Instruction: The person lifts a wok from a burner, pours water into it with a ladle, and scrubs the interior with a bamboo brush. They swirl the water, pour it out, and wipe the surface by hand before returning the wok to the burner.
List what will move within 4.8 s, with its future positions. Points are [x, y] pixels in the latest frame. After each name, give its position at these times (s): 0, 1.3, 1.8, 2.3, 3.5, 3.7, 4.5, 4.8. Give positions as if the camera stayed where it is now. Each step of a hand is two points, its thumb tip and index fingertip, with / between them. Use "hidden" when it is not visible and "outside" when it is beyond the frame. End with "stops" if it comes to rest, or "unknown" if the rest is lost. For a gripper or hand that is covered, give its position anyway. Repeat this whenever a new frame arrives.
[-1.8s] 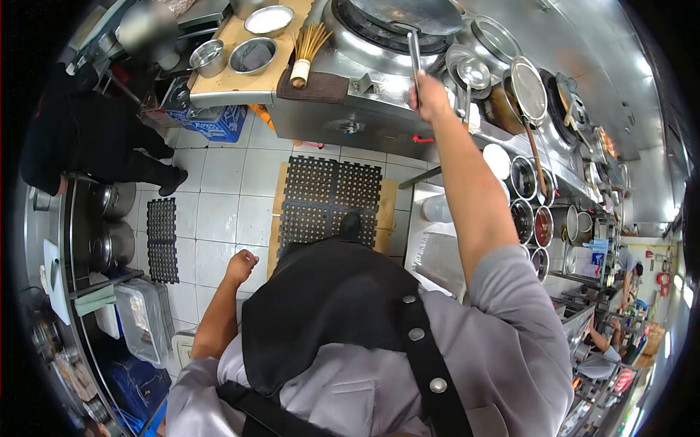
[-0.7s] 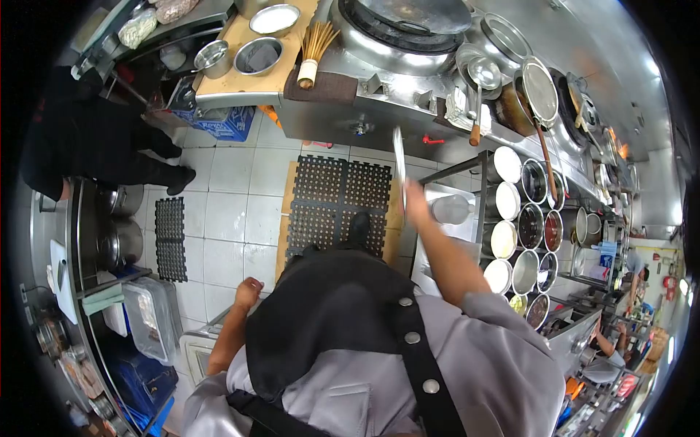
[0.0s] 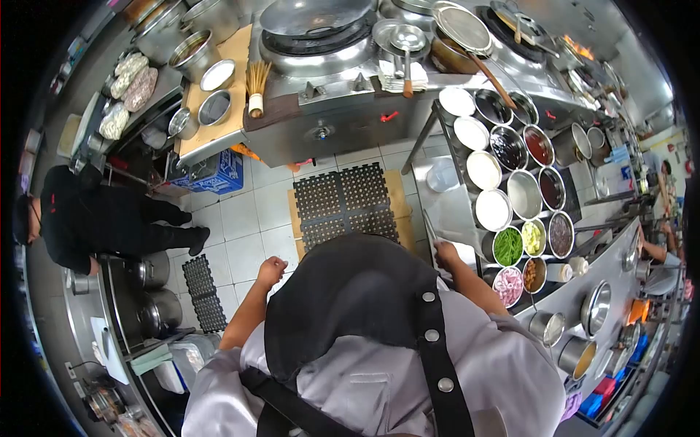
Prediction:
metal tongs: [432, 236] [311, 51] [307, 52] stops
steel ladle with wooden handle: [408, 57] [408, 57] [406, 57] [389, 11] outside outside [346, 15] [354, 23]
left hand: [288, 262]/[283, 266] [308, 50]/[317, 55] [303, 55]/[311, 58] stops
right hand: [433, 241]/[433, 249] [416, 168]/[411, 173] [411, 77]/[412, 83] [420, 31]/[417, 23] outside outside [359, 8]/[356, 10] [376, 9]/[371, 9]

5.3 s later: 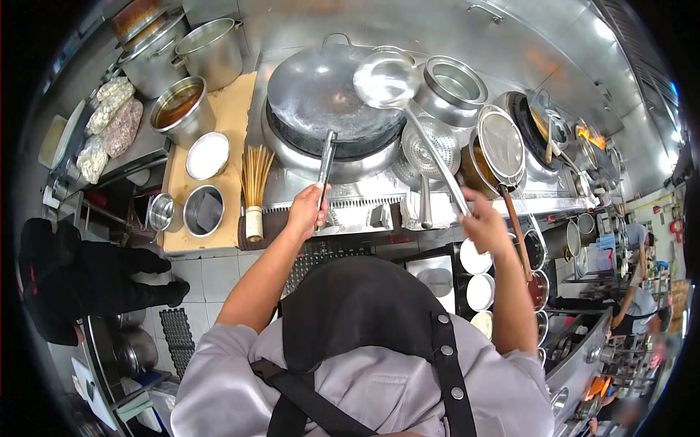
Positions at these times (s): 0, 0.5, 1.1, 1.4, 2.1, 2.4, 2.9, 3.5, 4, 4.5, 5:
metal tongs: [326, 169] [330, 170] [331, 212] [367, 285] [322, 173] [331, 168] [358, 285] [232, 333] [244, 327] [306, 295] [303, 255]
steel ladle with wooden handle: [430, 145] [443, 194] [441, 206] stops
left hand: [320, 185]/[329, 189] [323, 186]/[332, 194] [330, 218]/[335, 229] [362, 288]/[366, 297] [317, 171]/[323, 186] [325, 172]/[328, 185] [351, 288]/[348, 294] [231, 344]/[224, 343] [242, 338]/[236, 336] [302, 309]/[296, 308] [304, 283]/[303, 281]
right hand: [460, 219]/[461, 195] [458, 233]/[449, 231] [413, 362]/[415, 357] [427, 376]/[430, 370] [408, 371]/[412, 367] [398, 371]/[399, 367] [396, 383]/[398, 380] [321, 396]/[325, 393] [324, 412]/[328, 411] [380, 323]/[390, 313] [397, 249]/[400, 241]

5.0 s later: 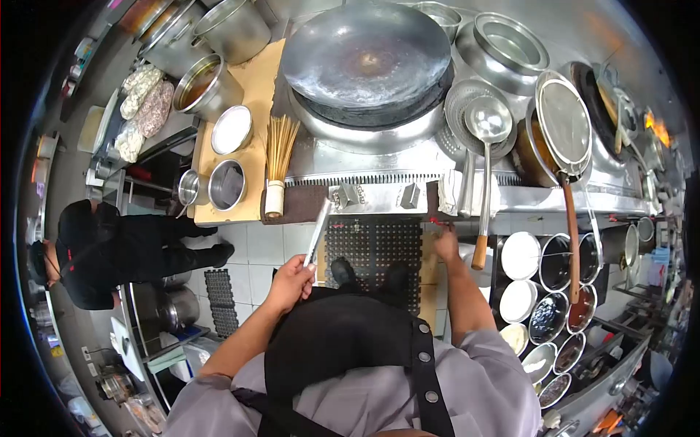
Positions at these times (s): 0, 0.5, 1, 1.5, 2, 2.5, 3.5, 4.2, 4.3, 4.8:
metal tongs: [316, 237] [318, 188] [356, 152] [354, 142] [353, 142] [349, 152] [295, 213] [310, 190] [314, 172] [328, 145]
steel ladle with wooden handle: [487, 175] [490, 164] [469, 93] [424, 88] [407, 89] [499, 15] [528, 36] [532, 57] [529, 63] [467, 132]
left hand: [313, 267]/[315, 264] [315, 215]/[320, 217] [349, 167]/[363, 170] [347, 165]/[356, 167] [345, 163]/[354, 166] [337, 178]/[345, 187] [290, 226]/[302, 226] [303, 211]/[311, 214] [304, 201]/[310, 197] [309, 171]/[308, 154]
right hand: [438, 231]/[443, 222] [490, 220]/[481, 210] [490, 177]/[485, 162] [470, 109]/[458, 91] [456, 123]/[445, 107] [511, 74]/[510, 58] [534, 57]/[536, 48] [564, 63]/[566, 66] [566, 73]/[568, 76] [504, 180]/[501, 197]

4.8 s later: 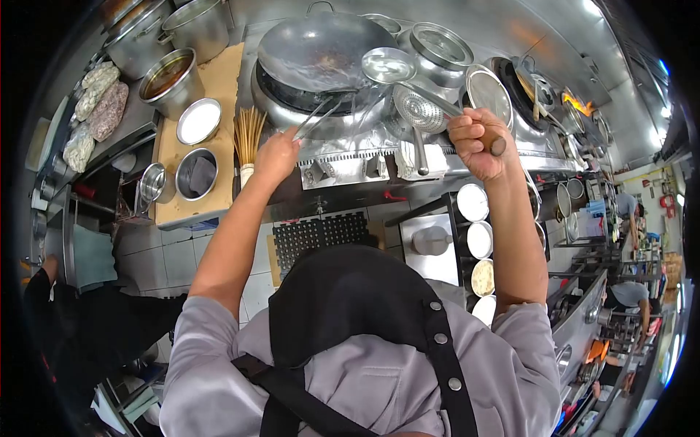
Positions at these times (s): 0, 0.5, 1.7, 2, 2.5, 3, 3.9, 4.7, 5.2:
metal tongs: [315, 118] [324, 112] [323, 107] [278, 153] [275, 186] [288, 160] [250, 210] [296, 201] [273, 213]
steel ladle with wooden handle: [431, 98] [413, 114] [418, 110] [470, 71] [459, 53] [466, 45] [390, 38] [459, 41] [459, 56]
left hand: [298, 140]/[294, 127] [304, 134]/[299, 120] [305, 130]/[302, 115] [272, 177]/[265, 167] [280, 212]/[270, 205] [286, 190]/[276, 181] [254, 239]/[246, 229] [293, 226]/[288, 213] [275, 227]/[280, 227]
right hand: [471, 109]/[472, 117] [454, 130]/[455, 137] [454, 164]/[445, 144] [484, 114]/[481, 98] [463, 59]/[463, 57] [499, 56]/[499, 59] [388, 82]/[394, 67] [464, 73]/[464, 63] [464, 59]/[467, 59]

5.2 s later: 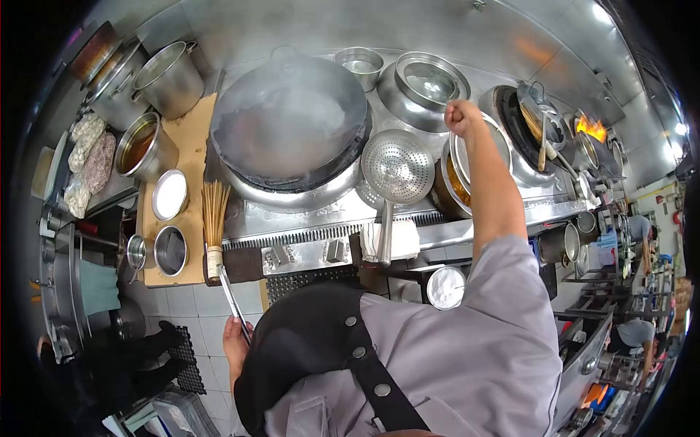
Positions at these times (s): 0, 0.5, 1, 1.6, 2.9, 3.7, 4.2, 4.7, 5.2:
metal tongs: [233, 303] [238, 246] [253, 204] [263, 215] [238, 302] [259, 205] [250, 209] [238, 226] [213, 279]
steel ladle with wooden handle: [443, 102] [436, 118] [348, 214] [306, 258] [449, 86] [415, 146] [318, 242] [283, 251] [228, 186]
left hand: [234, 317]/[240, 314] [235, 264]/[240, 253] [248, 231]/[243, 214] [249, 239]/[245, 220] [242, 327]/[234, 317] [247, 237]/[241, 215] [237, 238]/[234, 218] [228, 255]/[224, 237] [213, 303]/[206, 290]
right hand: [450, 106]/[454, 106] [472, 129]/[477, 135] [409, 240]/[406, 260] [373, 310]/[355, 289] [448, 117]/[451, 106] [464, 160]/[466, 166] [386, 291]/[364, 275] [338, 298]/[327, 275] [250, 198]/[258, 185]

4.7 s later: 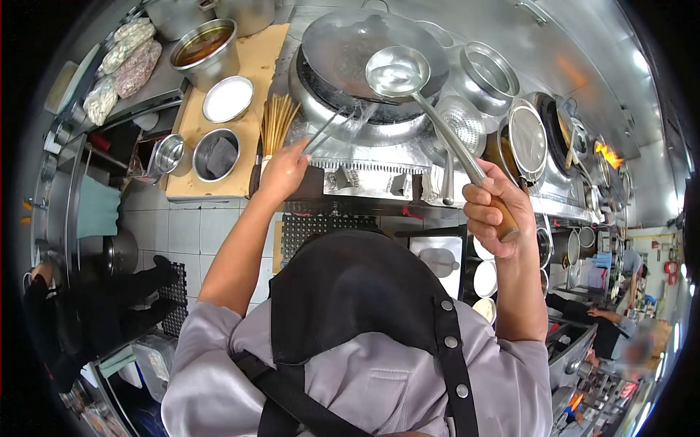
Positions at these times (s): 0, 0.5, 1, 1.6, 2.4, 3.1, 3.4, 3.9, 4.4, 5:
metal tongs: [326, 131] [272, 186] [269, 199] [296, 172] [370, 74] [331, 66] [173, 160] [156, 169] [162, 169] [162, 169]
steel ladle with wooden handle: [443, 131] [376, 73] [483, 53] [517, 87] [444, 100] [422, 88] [413, 88] [408, 94] [400, 96] [420, 98]
bamboo wok brush: [275, 134] [275, 134] [275, 134] [275, 134] [275, 134] [275, 134] [275, 134] [275, 134] [275, 134] [302, 47]
left hand: [306, 157]/[305, 139] [266, 212]/[260, 197] [269, 227]/[260, 214] [298, 197]/[290, 186] [343, 75]/[340, 77] [314, 84]/[310, 83] [179, 171]/[174, 167] [150, 183]/[141, 179] [210, 165]/[207, 161] [295, 104]/[282, 67]
right hand: [491, 176]/[478, 160] [405, 86]/[403, 83] [476, 84]/[482, 74] [526, 88]/[528, 88] [465, 127]/[460, 122] [449, 118]/[444, 108] [421, 128]/[426, 113] [414, 131]/[420, 119] [406, 127]/[411, 118] [459, 159]/[449, 129]

